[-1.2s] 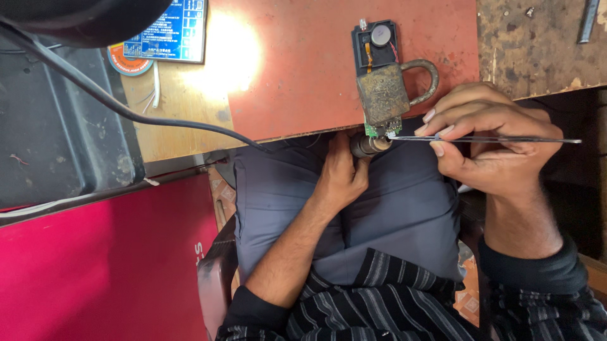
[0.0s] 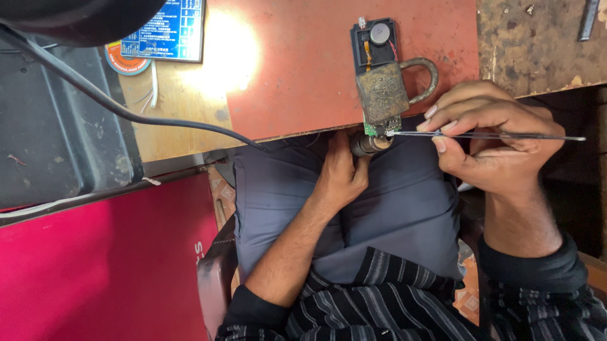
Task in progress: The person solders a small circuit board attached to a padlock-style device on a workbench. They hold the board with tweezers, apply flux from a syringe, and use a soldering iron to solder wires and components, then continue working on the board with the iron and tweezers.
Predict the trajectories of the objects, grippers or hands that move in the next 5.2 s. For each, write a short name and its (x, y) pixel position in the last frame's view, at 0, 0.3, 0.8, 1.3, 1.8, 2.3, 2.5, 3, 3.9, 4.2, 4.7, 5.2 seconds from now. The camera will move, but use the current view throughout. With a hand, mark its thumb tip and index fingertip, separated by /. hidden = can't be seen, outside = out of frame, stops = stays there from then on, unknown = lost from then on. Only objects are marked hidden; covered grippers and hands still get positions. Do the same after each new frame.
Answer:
long metal tweezers: (487, 135) (493, 135) (500, 136) (500, 136) (497, 134) (499, 135) (500, 136) (502, 135) (504, 136) (504, 136) (502, 137) (499, 137)
left hand: (366, 154)/(349, 122) (367, 154)/(349, 122) (369, 154)/(355, 124) (369, 154)/(356, 126) (371, 154)/(356, 123) (371, 154)/(355, 123) (372, 153)/(355, 124) (372, 152)/(361, 125) (373, 152)/(363, 124) (373, 152)/(362, 124) stops
right hand: (430, 135)/(450, 125) (436, 137)/(457, 123) (439, 137)/(460, 125) (438, 136)/(459, 125) (437, 136)/(457, 125) (438, 135)/(457, 123) (441, 138)/(462, 126) (443, 136)/(466, 125) (442, 136)/(464, 125) (443, 136)/(462, 125) stops

